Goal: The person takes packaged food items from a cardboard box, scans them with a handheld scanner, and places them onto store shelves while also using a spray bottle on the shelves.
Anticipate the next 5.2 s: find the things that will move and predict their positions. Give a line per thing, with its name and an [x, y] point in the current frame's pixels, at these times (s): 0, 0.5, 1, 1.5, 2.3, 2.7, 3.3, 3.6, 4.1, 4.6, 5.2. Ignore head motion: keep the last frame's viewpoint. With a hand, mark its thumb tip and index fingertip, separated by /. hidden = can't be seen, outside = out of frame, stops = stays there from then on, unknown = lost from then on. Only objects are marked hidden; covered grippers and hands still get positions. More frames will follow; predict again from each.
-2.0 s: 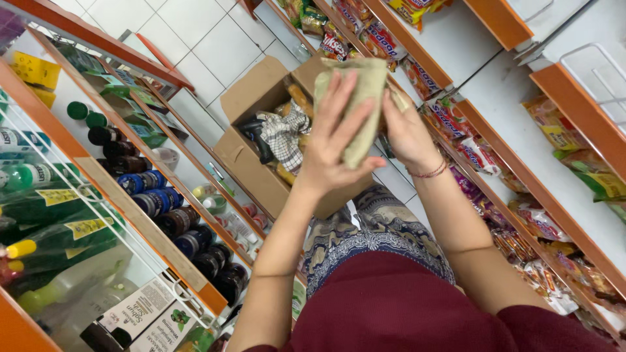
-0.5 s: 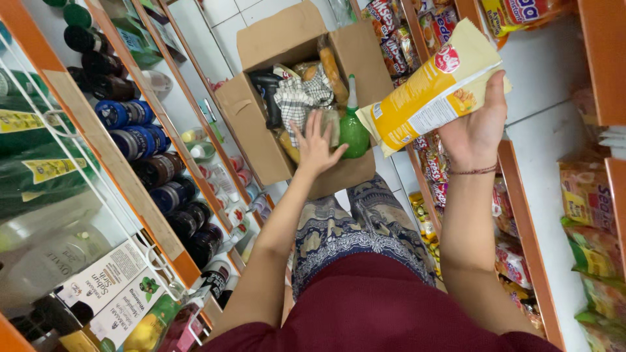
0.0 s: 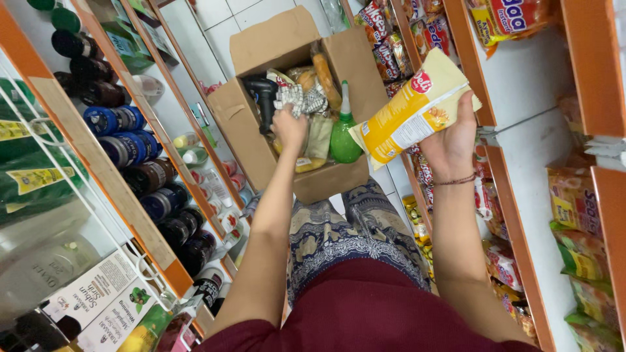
yellow Deli croissant packet: [416, 110] [409, 112] [422, 125] [454, 109] [438, 98] [400, 139] [365, 158] [362, 146] [379, 128] [383, 145] [496, 267]
white checkered cloth: [299, 99] [376, 99] [372, 113] [323, 114] [424, 163] [386, 91] [350, 69] [300, 87] [305, 91] [299, 95] [299, 95]
left hand: [302, 115]/[292, 104] [370, 162]/[370, 103] [378, 157]/[378, 134] [331, 135]/[323, 114] [410, 230]/[432, 212] [402, 151]/[411, 131] [359, 107]/[358, 93] [313, 86]/[304, 74] [334, 111]/[325, 91] [393, 145]/[382, 116] [516, 272]/[509, 234]
right hand: [470, 91]/[441, 71] [420, 106]/[402, 79] [467, 115]/[429, 78] [558, 119]/[553, 67] [475, 113]/[424, 83] [419, 138]/[387, 123] [376, 169]/[355, 151] [392, 142]/[366, 140] [405, 125]/[355, 120] [416, 143]/[376, 125] [446, 268]/[523, 254]

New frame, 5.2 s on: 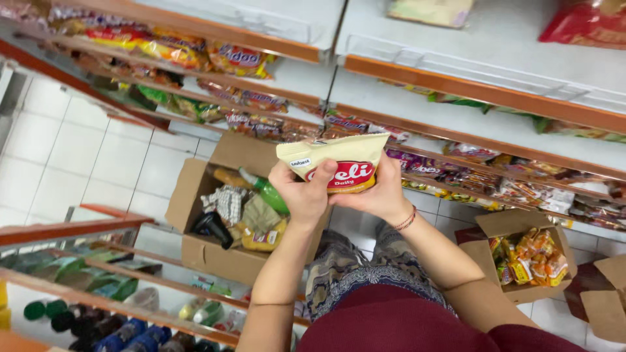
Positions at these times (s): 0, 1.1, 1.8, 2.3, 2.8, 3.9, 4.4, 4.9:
yellow Deli croissant packet: [339, 168] outside outside outside outside outside outside outside
left hand: [331, 161]/[317, 147] outside outside outside outside outside outside outside
right hand: [329, 200]/[349, 145] outside outside outside outside outside outside outside

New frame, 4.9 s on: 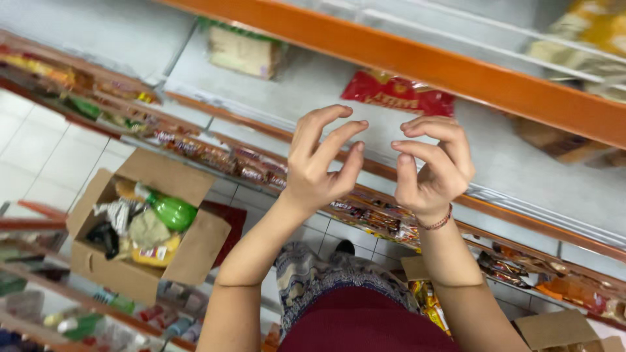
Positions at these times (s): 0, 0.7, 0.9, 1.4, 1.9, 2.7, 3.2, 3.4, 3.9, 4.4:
green spray bottle: [170, 209] [170, 209] [170, 209] [170, 209] [171, 211] [159, 202] [116, 184] [111, 189] [106, 191] [113, 194]
yellow bread in clear wrapper: [127, 189] [127, 189] [127, 189] [127, 189] [121, 193] [76, 214] [105, 209] [103, 216] stops
left hand: [357, 142]/[361, 124] [142, 207]/[136, 202] [137, 220]/[131, 216] [133, 201]/[119, 202] [124, 204]/[127, 205] [87, 235]/[86, 236] [130, 219]/[126, 225] [153, 219]/[132, 222] [129, 242]/[110, 249] [113, 245]/[103, 253]
right hand: [400, 147]/[397, 142] [143, 170]/[135, 170] [136, 180]/[128, 181] [133, 187]/[121, 184] [148, 204]/[139, 181] [142, 193]/[133, 188] [113, 195]/[86, 196] [107, 195]/[80, 195] [100, 203]/[76, 205] [106, 208]/[84, 203]

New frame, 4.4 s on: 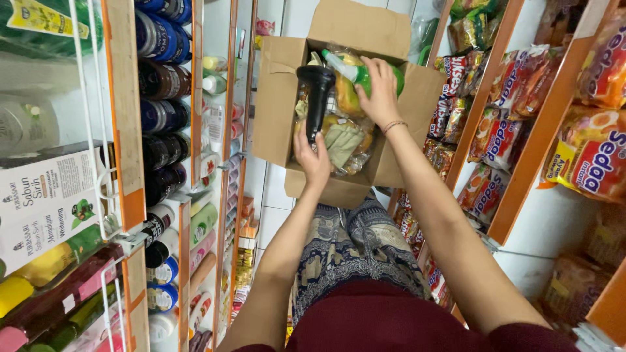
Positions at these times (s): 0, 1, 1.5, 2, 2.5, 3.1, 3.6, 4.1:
black handheld scanner: [316, 96] [381, 124] stops
brown Deli croissant packet: hidden [314, 81] [309, 76] [328, 99] [384, 126] [443, 250] outside outside
left hand: [319, 133]/[306, 119] [307, 101]/[307, 100] [302, 110]/[305, 106] [331, 156]/[337, 156] [384, 167]/[380, 110] [457, 252]/[489, 213] outside outside
right hand: [360, 87]/[364, 60] [363, 135]/[394, 122] [354, 141]/[386, 133] [345, 106]/[336, 101] [352, 138]/[394, 122] [403, 263]/[462, 222] outside outside

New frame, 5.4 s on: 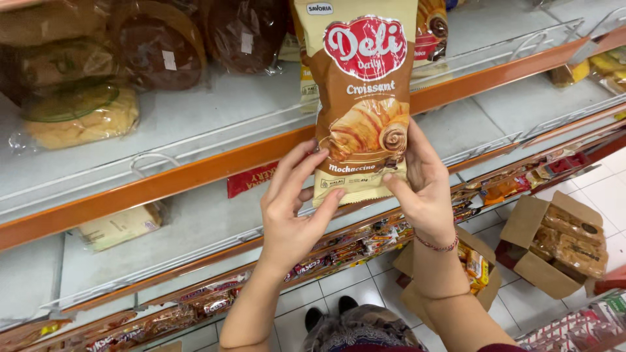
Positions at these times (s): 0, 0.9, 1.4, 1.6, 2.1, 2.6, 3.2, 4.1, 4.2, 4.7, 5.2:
brown Deli croissant packet: [364, 98] outside outside outside outside outside [411, 56] hidden hidden hidden hidden
left hand: [340, 189]/[325, 150] [424, 71]/[419, 51] [444, 67]/[435, 39] [430, 54]/[425, 46] [427, 70]/[416, 47] [416, 76]/[399, 57] [321, 200]/[300, 187] outside outside outside outside
right hand: [383, 173]/[402, 112] [452, 92]/[473, 49] [464, 57]/[465, 38] [459, 49]/[457, 40] [447, 62]/[447, 40] [444, 73]/[438, 46] [369, 191]/[362, 181] outside outside outside outside

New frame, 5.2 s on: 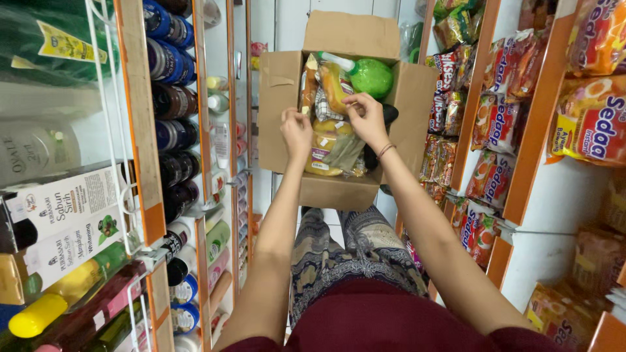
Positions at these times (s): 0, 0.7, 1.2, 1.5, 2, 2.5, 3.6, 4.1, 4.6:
olive green cloth: [346, 152] [344, 146] [342, 142] [357, 113] [464, 130] [393, 182] [416, 187] [519, 198] [414, 216]
brown Deli croissant packet: [309, 88] [349, 121] [411, 124] [418, 134] [448, 159] [498, 175] [508, 212] [476, 211] [515, 204]
left hand: [304, 116]/[301, 118] [310, 151]/[315, 155] [345, 150]/[337, 137] [361, 128]/[352, 100] [436, 149]/[464, 120] [377, 199]/[402, 190] [392, 177]/[433, 171] [487, 190]/[531, 163] [395, 225]/[420, 229]
right hand: [349, 107]/[344, 103] [358, 104]/[350, 100] [440, 98]/[427, 90] [438, 117]/[441, 101] [469, 141]/[444, 109] [589, 191]/[581, 135] [554, 216]/[550, 183] [493, 203]/[473, 161] [575, 225]/[568, 179]

